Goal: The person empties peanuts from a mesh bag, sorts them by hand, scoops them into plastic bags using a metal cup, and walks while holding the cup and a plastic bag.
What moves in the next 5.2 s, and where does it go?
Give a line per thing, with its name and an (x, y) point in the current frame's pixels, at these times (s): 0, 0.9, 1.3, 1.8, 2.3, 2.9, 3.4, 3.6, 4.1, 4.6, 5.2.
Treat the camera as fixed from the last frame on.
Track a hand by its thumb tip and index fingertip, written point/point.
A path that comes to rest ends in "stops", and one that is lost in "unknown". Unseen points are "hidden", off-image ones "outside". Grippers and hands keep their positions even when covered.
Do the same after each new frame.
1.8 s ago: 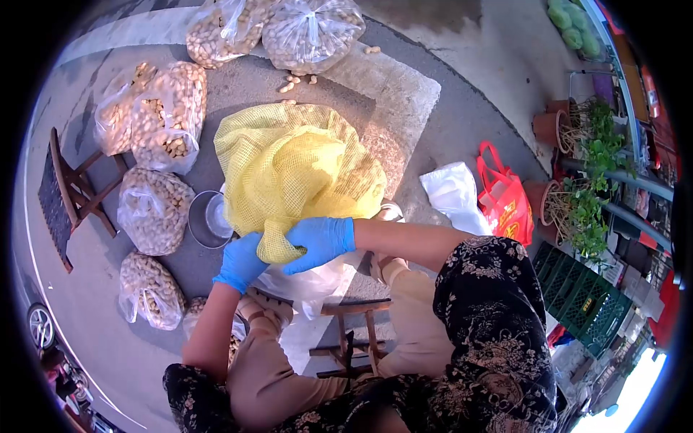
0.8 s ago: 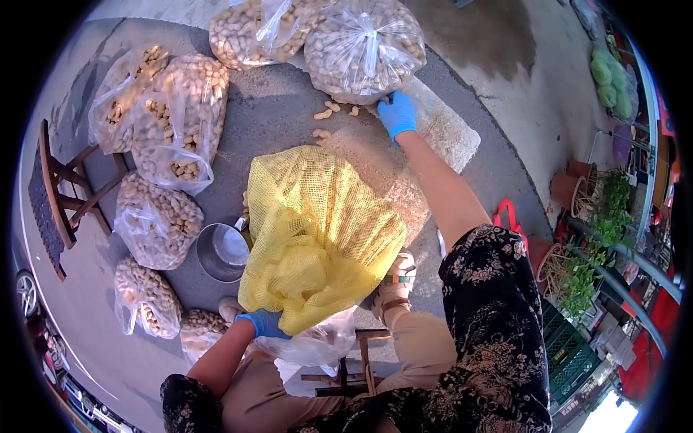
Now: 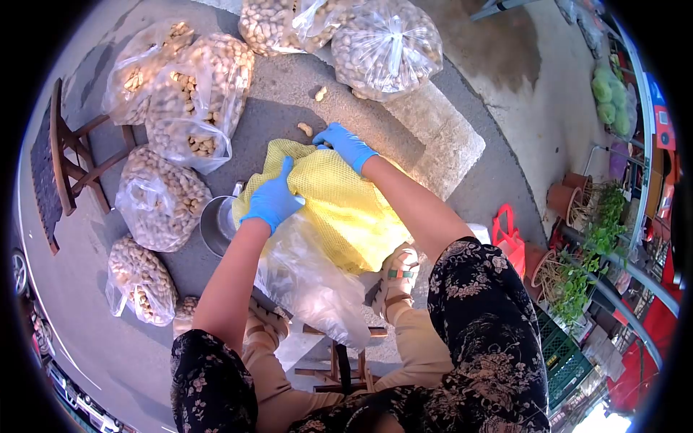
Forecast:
yellow mesh bag: (334, 204) (318, 207) (317, 206) (322, 230) (334, 336) (261, 424) (289, 423) outside outside (472, 391) (425, 371)
clear plastic bag: (309, 279) (307, 286) (313, 296) (324, 314) (339, 378) outside (344, 394) (354, 419) outside (275, 424) (267, 384)
left hand: (299, 197)/(288, 157) (295, 205)/(287, 169) (288, 220)/(284, 192) (303, 254)/(291, 235) (310, 344)/(309, 331) outside (203, 428)/(166, 391) outside outside outside/(205, 395) (149, 387)/(136, 359)
right hand: (325, 138)/(323, 126) (323, 132)/(328, 130) (293, 98)/(298, 79) (307, 209)/(295, 182) (355, 361)/(341, 303) (364, 372)/(371, 341) (455, 432)/(433, 394) outside/(463, 418) (439, 382)/(440, 338) (559, 413)/(568, 367) (554, 302)/(551, 252)

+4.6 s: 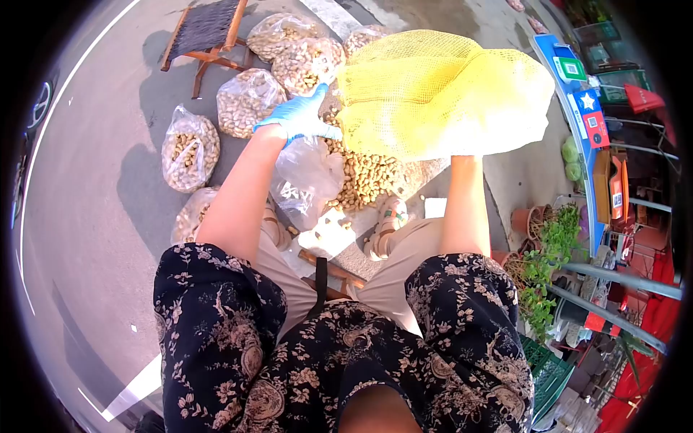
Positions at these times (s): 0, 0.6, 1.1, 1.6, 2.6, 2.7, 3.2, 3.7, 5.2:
yellow mesh bag: (439, 95) (414, 93) (412, 78) (322, 72) (345, 102) (332, 108) (448, 148) (510, 185) (504, 180)
clear plastic bag: (305, 182) (318, 153) (328, 152) (334, 172) hidden hidden (358, 156) (412, 168) (466, 191)
left hand: (337, 135)/(326, 87) (286, 77)/(278, 76) (315, 96)/(301, 73) (289, 56)/(299, 47) (269, 78)/(281, 74) (283, 83)/(291, 80) (390, 65)/(397, 66) (418, 102)/(421, 104) (514, 184)/(518, 174)
right hand: (479, 100)/(464, 82) (471, 110)/(470, 111) (463, 99)/(454, 92) (381, 177)/(381, 154) (474, 110)/(438, 70) (375, 121)/(382, 81) (503, 149)/(512, 137) (544, 200)/(549, 196) (550, 203)/(557, 194)

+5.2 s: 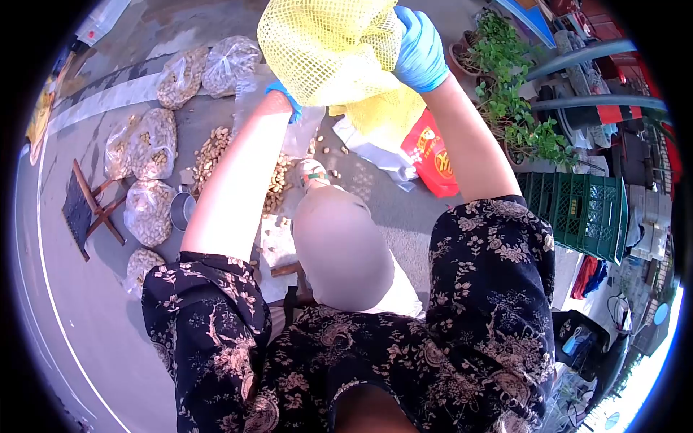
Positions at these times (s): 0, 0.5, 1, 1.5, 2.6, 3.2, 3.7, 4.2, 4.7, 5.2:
yellow mesh bag: (346, 60) (373, 102) stops
clear plastic bag: (290, 124) (299, 166) (281, 175) (293, 185) (218, 180) (180, 131) (210, 141) (219, 142) (209, 113) (219, 125)
pile of peanuts: (222, 160) (222, 160) (222, 160) (222, 160) (222, 160) (222, 160) (222, 160) (222, 160) (222, 160) (227, 174)
left hand: (333, 59)/(332, 44) (290, 125)/(288, 126) (314, 154)/(315, 147) (286, 155)/(285, 158) (181, 191)/(190, 191) (154, 155)/(152, 152) (188, 170)/(190, 169) (184, 153)/(189, 147) (180, 149)/(179, 145) (211, 175)/(196, 178)
right hand: (367, 34)/(364, 15) (350, 133)/(353, 128) (337, 161)/(338, 156) (293, 147)/(293, 135) (230, 152)/(241, 133) (205, 97)/(209, 99) (227, 155)/(215, 153) (218, 154)/(216, 158) (207, 132)/(209, 106) (234, 159)/(236, 145)

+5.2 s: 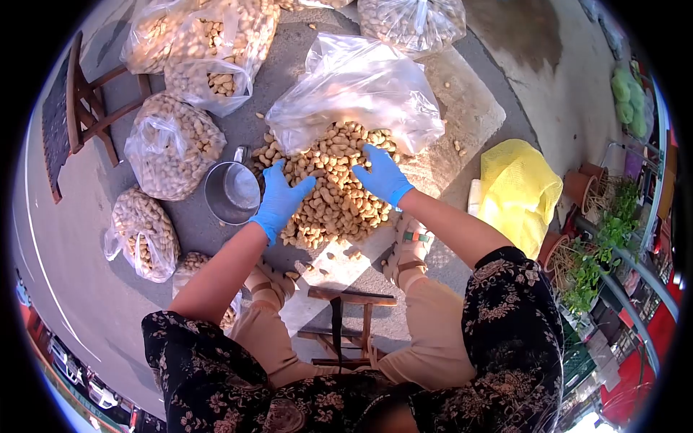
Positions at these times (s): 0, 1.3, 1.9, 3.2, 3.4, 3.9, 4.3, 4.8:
clear plastic bag: (355, 92) (354, 73) (346, 63) (348, 75) stops
metal cup with handle: (233, 192) (233, 192) (233, 192) (289, 210) (315, 234) (357, 299) (357, 263) (340, 208)
pile of peanuts: (334, 184) (350, 172) (326, 167) (326, 167) (326, 167) (326, 167) (332, 181) (329, 156)
left hand: (311, 176)/(275, 153) (373, 74)/(373, 84) (279, 73)/(287, 66) (254, 195)/(266, 172) (286, 222)/(297, 204) (318, 246)/(317, 244) (326, 196)/(320, 174) (326, 173)/(323, 162)
right hand: (354, 167)/(364, 142) (396, 75)/(381, 80) (400, 100)/(397, 98) (298, 206)/(293, 154) (334, 237)/(346, 191) (372, 280)/(378, 285) (375, 243)/(380, 254) (356, 177)/(365, 187)

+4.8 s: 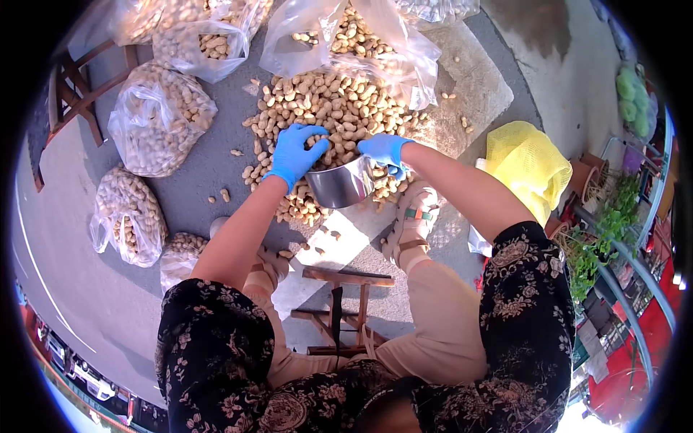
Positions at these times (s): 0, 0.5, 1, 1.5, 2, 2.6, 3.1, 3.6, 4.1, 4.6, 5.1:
clear plastic bag: (352, 43) (352, 43) (352, 43) (352, 43) (352, 43) (342, 15) (331, 10) (363, 3) stops
metal cup with handle: (341, 181) (335, 153) (337, 153) (337, 164) (344, 173) outside outside (459, 99) (410, 87) (370, 103) (431, 89)
pile of peanuts: (330, 124) (319, 127) (331, 122) (335, 129) (335, 129) (335, 129) (335, 129) (335, 129) (320, 136) (328, 146) (328, 146)
left hand: (327, 143)/(323, 131) (290, 104)/(287, 90) (312, 84)/(300, 80) (354, 187)/(352, 181) (340, 59)/(309, 30) outside outside (308, 85)/(283, 74) (350, 96)/(331, 82) (388, 117)/(386, 100) (339, 26)/outside
right hand: (360, 148)/(368, 160) (367, 151)/(374, 143) (364, 127)/(373, 144) (361, 155)/(375, 162) (382, 181)/(389, 193) (376, 17)/(385, 19) (404, 6)/(411, 10) (466, 124)/(474, 131) (396, 126)/(405, 134) (394, 135)/(400, 144) (501, 113)/(502, 135)

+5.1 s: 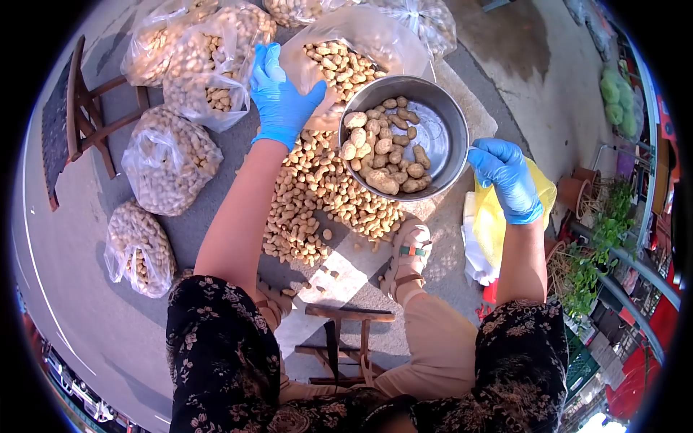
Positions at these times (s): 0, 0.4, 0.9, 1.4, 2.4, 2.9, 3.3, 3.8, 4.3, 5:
clear plastic bag: (346, 60) (327, 76) (304, 73) (334, 65) (341, 87) (341, 87) (341, 87) (329, 57) (331, 57) (336, 70)
metal cup with handle: (404, 137) (388, 61) (367, 35) (422, 2) (347, 27) (347, 27) (347, 27) (347, 27) hidden hidden
left hand: (325, 83)/(278, 47) (301, 79)/(294, 80) (260, 42)/(269, 42) (261, 59)/(266, 57) (309, 128)/(296, 110) (318, 170)/(317, 149) (314, 131)/(298, 107) (245, 44)/(251, 33) (324, 125)/(323, 106) (361, 212)/(375, 203)
right hand: (464, 152)/(468, 172) (391, 76)/(403, 81) (371, 67)/(376, 69) (426, 16)/(415, 27) (377, 118)/(384, 101) (318, 183)/(316, 162) (342, 132)/(341, 139) (370, 70)/(352, 70) (351, 85)/(344, 66) (448, 143)/(452, 142)

